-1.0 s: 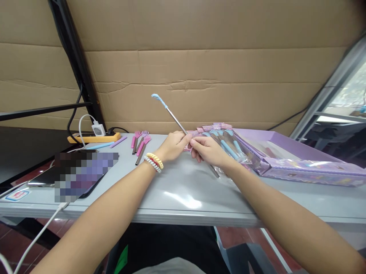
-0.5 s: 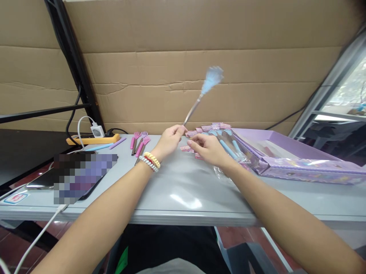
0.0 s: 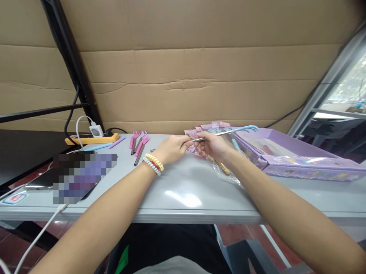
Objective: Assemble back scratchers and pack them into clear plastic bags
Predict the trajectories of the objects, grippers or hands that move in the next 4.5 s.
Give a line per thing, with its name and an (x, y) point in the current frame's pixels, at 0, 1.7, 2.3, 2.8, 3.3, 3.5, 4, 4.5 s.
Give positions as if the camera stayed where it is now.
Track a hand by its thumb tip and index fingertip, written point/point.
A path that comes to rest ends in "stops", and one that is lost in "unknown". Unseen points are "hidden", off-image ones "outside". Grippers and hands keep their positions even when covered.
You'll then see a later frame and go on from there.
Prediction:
telescopic metal back scratcher with blue claw: (220, 134) (197, 126) (198, 125) (196, 125) (192, 126) stops
left hand: (191, 142)/(189, 149) (147, 122)/(145, 132) (138, 121)/(138, 129) (138, 122)/(138, 129) (137, 121)/(137, 128) (136, 121)/(136, 127) (132, 121)/(134, 127) (131, 120)/(134, 127)
right hand: (196, 134)/(197, 144) (298, 115)/(298, 127) (297, 119)/(295, 127) (288, 118)/(289, 118) unknown

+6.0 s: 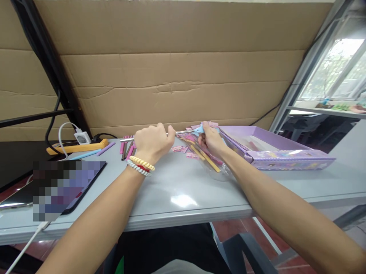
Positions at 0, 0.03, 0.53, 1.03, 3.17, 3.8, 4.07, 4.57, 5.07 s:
telescopic metal back scratcher with blue claw: (166, 135) (167, 136) (175, 137) (192, 122) (176, 132) (179, 139) (180, 142) stops
left hand: (171, 127)/(161, 137) (173, 128)/(164, 137) (188, 136)/(177, 140) (119, 123)/(121, 131) (166, 125)/(159, 138) (176, 139)/(168, 150) (174, 148)/(172, 148) (176, 149)/(178, 149) (178, 146)/(177, 151)
right hand: (202, 119)/(202, 136) (200, 121)/(199, 137) (193, 124)/(195, 134) (284, 107)/(279, 118) (211, 116)/(208, 130) (188, 135)/(196, 138) (189, 146)/(192, 133) (190, 145)/(193, 140) (191, 144)/(193, 143)

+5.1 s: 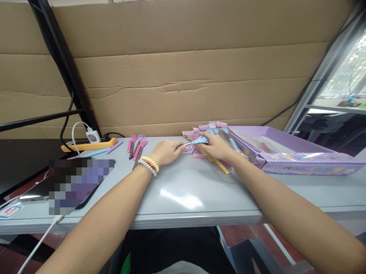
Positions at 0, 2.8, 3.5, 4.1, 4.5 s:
telescopic metal back scratcher with blue claw: (188, 144) (204, 135) (205, 140) (207, 139) (209, 137)
light blue handle sleeve: (95, 153) hidden (167, 147) (168, 145) (171, 142)
left hand: (185, 146)/(183, 151) (133, 143)/(128, 142) (171, 150)/(173, 150) (171, 146)/(175, 146) (178, 141)/(173, 145)
right hand: (198, 144)/(200, 144) (192, 135)/(191, 143) (198, 129)/(190, 140) (201, 132)/(193, 138) (208, 133)/(198, 135)

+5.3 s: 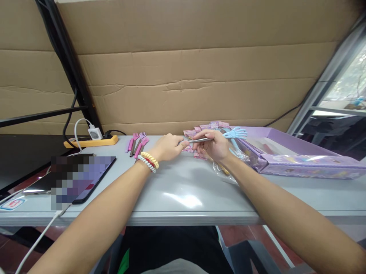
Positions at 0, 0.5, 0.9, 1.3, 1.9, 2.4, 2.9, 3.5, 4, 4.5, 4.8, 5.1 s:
telescopic metal back scratcher with blue claw: (212, 139) (197, 136) (186, 140) (181, 141) (180, 142) (183, 143) (184, 141) (185, 147) stops
light blue handle sleeve: (178, 142) (162, 140) (158, 142) (155, 137) (162, 137) (170, 139) (171, 141) (170, 149) (173, 151) (173, 152) (174, 152) hidden
left hand: (188, 142)/(179, 151) (177, 139)/(167, 148) (171, 141)/(160, 148) (159, 126)/(152, 141) (159, 129)/(154, 138) (165, 133)/(160, 138) (182, 136)/(170, 145) (187, 149)/(185, 149) (190, 151)/(186, 155) stops
right hand: (205, 136)/(195, 139) (196, 132)/(197, 140) (195, 145)/(195, 140) (191, 146)/(188, 145) (187, 146)/(183, 151) (188, 146)/(184, 150) (192, 145)/(190, 148) (191, 148)/(192, 152) (192, 150)/(193, 153) (192, 151)/(193, 154) stops

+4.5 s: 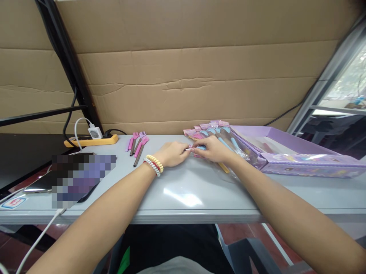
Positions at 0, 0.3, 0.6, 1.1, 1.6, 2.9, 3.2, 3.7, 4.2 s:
telescopic metal back scratcher with blue claw: (186, 148) (186, 149) (186, 148) (187, 148) (187, 149) (175, 148) (174, 147) (178, 148) (184, 145)
light blue handle sleeve: (173, 151) (174, 151) hidden hidden hidden (159, 149) (159, 149) (158, 150) (171, 148)
left hand: (191, 150)/(187, 155) (190, 150)/(187, 154) (190, 149)/(184, 154) (191, 150)/(184, 153) (191, 150)/(185, 154) (183, 146)/(176, 151) (181, 143)/(173, 151) (184, 149)/(179, 150) (181, 148)/(179, 147)
right hand: (192, 150)/(193, 153) (192, 150)/(193, 152) (194, 152)/(192, 152) (193, 151)/(192, 152) (193, 151)/(191, 152) (207, 138)/(209, 141) (204, 139)/(206, 142) (190, 148)/(194, 153) (196, 143)/(197, 141)

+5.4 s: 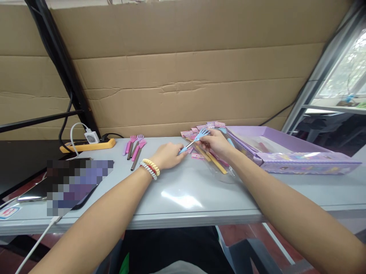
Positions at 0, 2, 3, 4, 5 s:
telescopic metal back scratcher with blue claw: (189, 145) (174, 156) (174, 157) (161, 139) (177, 141)
light blue handle sleeve: (179, 154) (166, 166) (166, 166) (162, 152) (185, 155)
clear plastic bag: hidden hidden (263, 148) (193, 158) (198, 167)
left hand: (187, 152)/(180, 155) (177, 159)/(170, 162) (177, 160)/(170, 162) (163, 140)/(160, 144) (184, 140)/(181, 150)
right hand: (199, 140)/(201, 138) (250, 151)/(254, 153) (253, 142)/(260, 141) (193, 157)/(193, 153) (189, 153)/(183, 155)

